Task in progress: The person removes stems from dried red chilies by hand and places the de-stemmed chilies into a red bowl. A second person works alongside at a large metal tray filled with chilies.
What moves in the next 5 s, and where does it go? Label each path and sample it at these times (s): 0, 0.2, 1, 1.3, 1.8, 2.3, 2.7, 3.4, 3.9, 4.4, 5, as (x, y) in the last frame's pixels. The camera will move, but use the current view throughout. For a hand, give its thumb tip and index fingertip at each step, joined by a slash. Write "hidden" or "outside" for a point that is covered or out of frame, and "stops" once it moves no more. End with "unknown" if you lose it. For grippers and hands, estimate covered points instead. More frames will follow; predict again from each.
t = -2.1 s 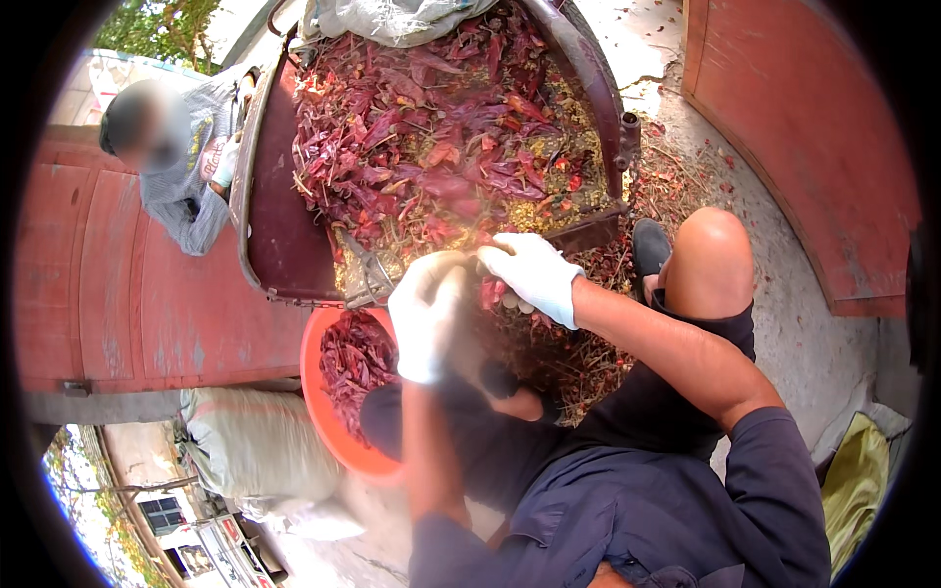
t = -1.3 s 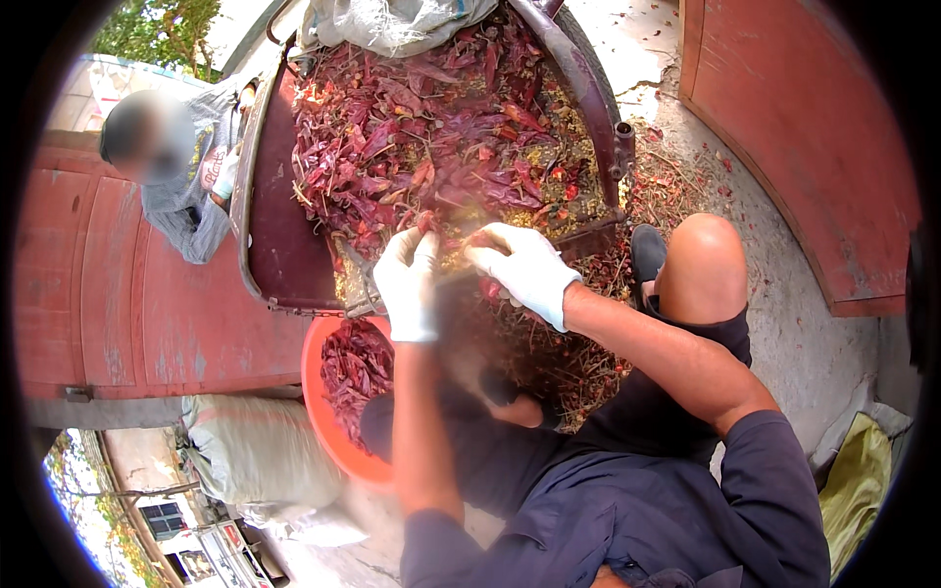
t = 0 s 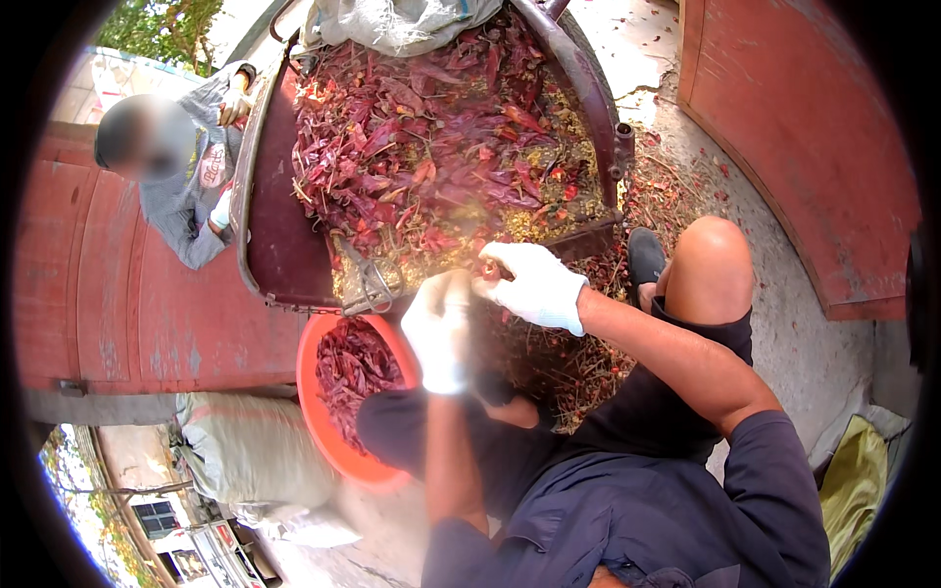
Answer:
bunch of dried red chilies: (493, 273) (493, 284) (476, 326) (486, 281) (517, 242) (505, 272) (500, 295) (491, 340) (487, 323) (486, 318) (497, 297)
left hand: (460, 275)/(463, 274) (445, 280)/(463, 285) (474, 199)/(481, 189) (447, 182)/(443, 175) (470, 237)/(469, 234) (474, 294)/(460, 274) (436, 291)/(458, 292) (438, 243)/(427, 233) (440, 239)/(426, 224) (437, 234)/(426, 226) (448, 269)/(448, 262)
right hand: (478, 285)/(488, 277) (477, 302)/(480, 290) (470, 350)/(477, 340) (468, 302)/(475, 297) (480, 227)/(488, 223) (483, 280)/(492, 261) (479, 316)/(488, 311) (487, 371)/(494, 364) (479, 352)/(493, 342) (473, 345)/(493, 333) (464, 282)/(486, 280)

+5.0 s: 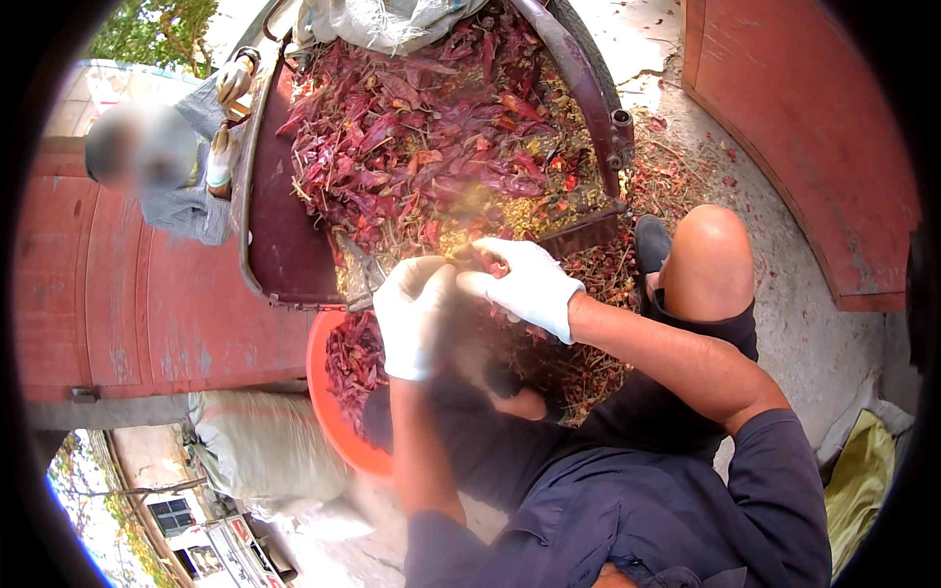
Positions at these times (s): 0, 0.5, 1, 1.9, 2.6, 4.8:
bunch of dried red chilies: (494, 294) (498, 309) (493, 289) (486, 320) (506, 298) (527, 279)
left hand: (444, 267)/(444, 260) (433, 245)/(419, 242) (434, 261)/(429, 260) (457, 236)/(450, 233) (426, 249)/(424, 241) (383, 277)/(393, 271)
right hand: (459, 280)/(483, 276) (468, 282)/(482, 290) (466, 273)/(472, 272) (475, 349)/(486, 341) (477, 268)/(476, 271) (480, 256)/(486, 254)

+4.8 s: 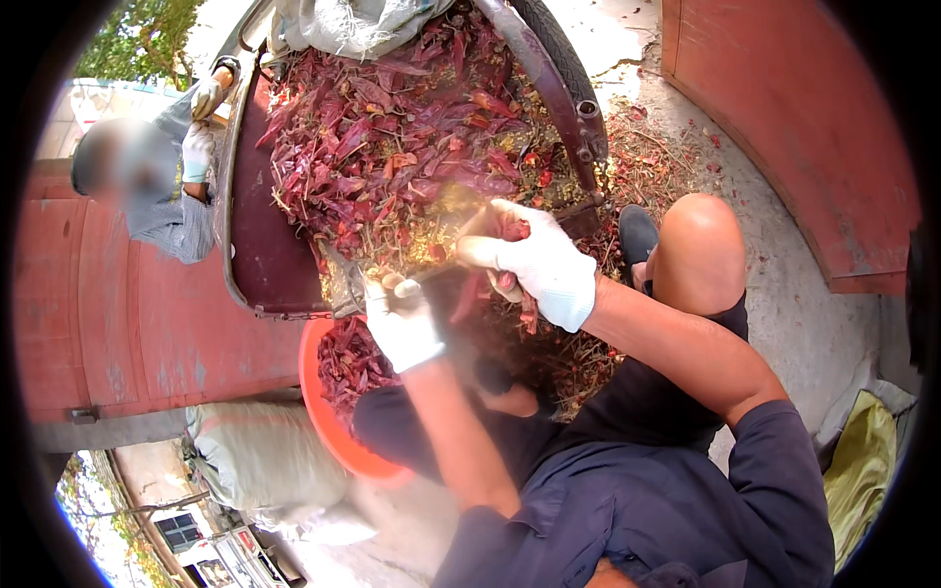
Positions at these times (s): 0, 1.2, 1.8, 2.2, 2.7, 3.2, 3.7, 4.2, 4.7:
bunch of dried red chilies: (507, 276) (499, 242) (494, 261) (497, 310) (489, 272) (488, 300) (486, 388) (492, 394) (482, 409)
dark red dried chili: hidden (425, 196) (452, 234) hidden hidden hidden hidden hidden hidden
long dried red chili: hidden hidden hidden hidden (451, 161) (375, 288) (437, 351) hidden hidden
left hand: (367, 279)/(377, 272) (418, 217)/(421, 217) (421, 252)/(437, 256) (482, 175)/(487, 156) (443, 177)/(438, 176) (362, 300)/(367, 274) (455, 378)/(437, 367) (447, 403)/(441, 388) (362, 381)/(367, 375)
right hand: (459, 254)/(466, 253) (472, 249)/(455, 216) (452, 283)/(465, 266) (453, 313)/(482, 319) (454, 295)/(471, 292) (447, 288)/(438, 284) (445, 354)/(450, 367) (463, 416)/(464, 399) (462, 415)/(456, 405)

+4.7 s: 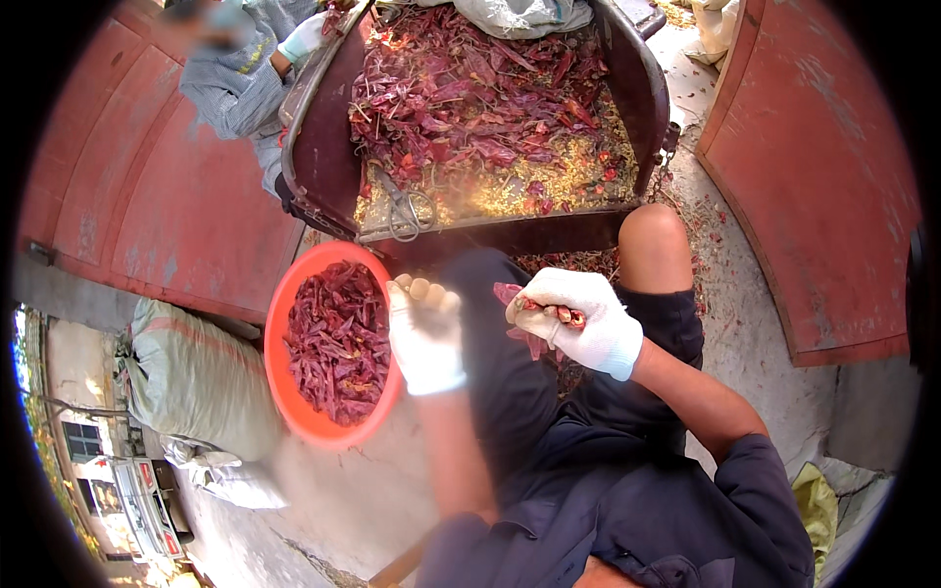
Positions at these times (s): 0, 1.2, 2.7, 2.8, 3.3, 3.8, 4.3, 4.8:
bunch of dried red chilies: (538, 320) (471, 359) hidden hidden hidden hidden hidden hidden
bunch of dried red chilies: hidden hidden hidden hidden hidden (490, 187) (496, 250) (492, 212)
left hand: (394, 287)/(404, 281) (444, 366)/(428, 355) (433, 241)/(433, 234) (439, 212)/(439, 207) (463, 183)/(458, 166) (499, 197)/(490, 173) (507, 220)/(512, 216) (503, 173)/(504, 171)
right hand: (515, 324)/(513, 312) (459, 354)/(460, 352) (530, 176)/(516, 165) (525, 183)/(503, 168) (514, 161)/(516, 150) (499, 162)/(509, 186) (501, 193)/(519, 199) (513, 144)/(514, 165)

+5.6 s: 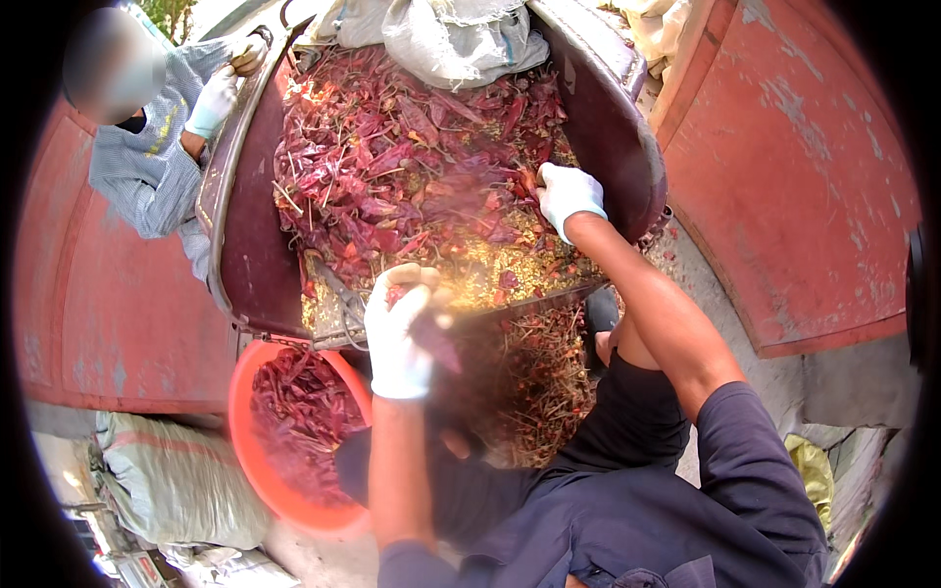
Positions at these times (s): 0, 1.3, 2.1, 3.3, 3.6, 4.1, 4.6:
bunch of dried red chilies: (429, 332) (466, 346) (463, 333) (448, 334) (456, 345) (463, 345) (469, 327)
left hand: (420, 286)/(412, 269) (479, 308)/(471, 290) (455, 290)/(464, 296) (434, 274)/(441, 271) (443, 287)/(443, 276) (451, 271)/(454, 267) (456, 261)/(460, 260)
right hand: (537, 190)/(547, 176) (471, 295)/(486, 292) (517, 198)/(513, 221) (500, 250)/(493, 237) (516, 225)/(516, 219) (513, 233)/(517, 235) (487, 283)/(491, 273)

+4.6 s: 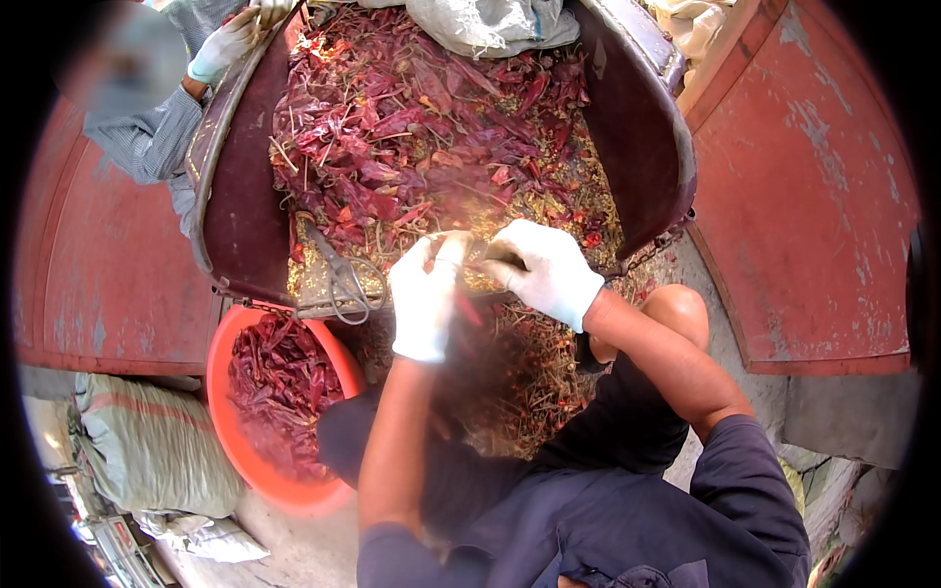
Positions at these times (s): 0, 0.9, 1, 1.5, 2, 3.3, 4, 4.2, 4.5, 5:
bunch of dried red chilies: (466, 309) (481, 328) (490, 337) (476, 339) (477, 314) (459, 336) (480, 309) (482, 312) (477, 320) (483, 347)
dark red dried chili: hidden hidden hidden (514, 181) (497, 238) hidden hidden hidden hidden hidden
left hand: (460, 236)/(464, 236) (487, 285)/(484, 291) (493, 287)/(491, 292) (475, 273)/(484, 261) (482, 252)/(471, 229) (433, 257)/(450, 264) (487, 249)/(476, 228) (493, 257)/(484, 239) (476, 266)/(470, 253) (492, 303)/(490, 294)
right hand: (492, 263)/(496, 253) (496, 215)/(501, 247) (516, 171)/(514, 196) (524, 187)/(521, 177) (508, 219)/(507, 224) (550, 175)/(553, 168) (495, 253)/(496, 247) (494, 272)/(496, 260) (495, 267)/(510, 264) (491, 288)/(501, 291)

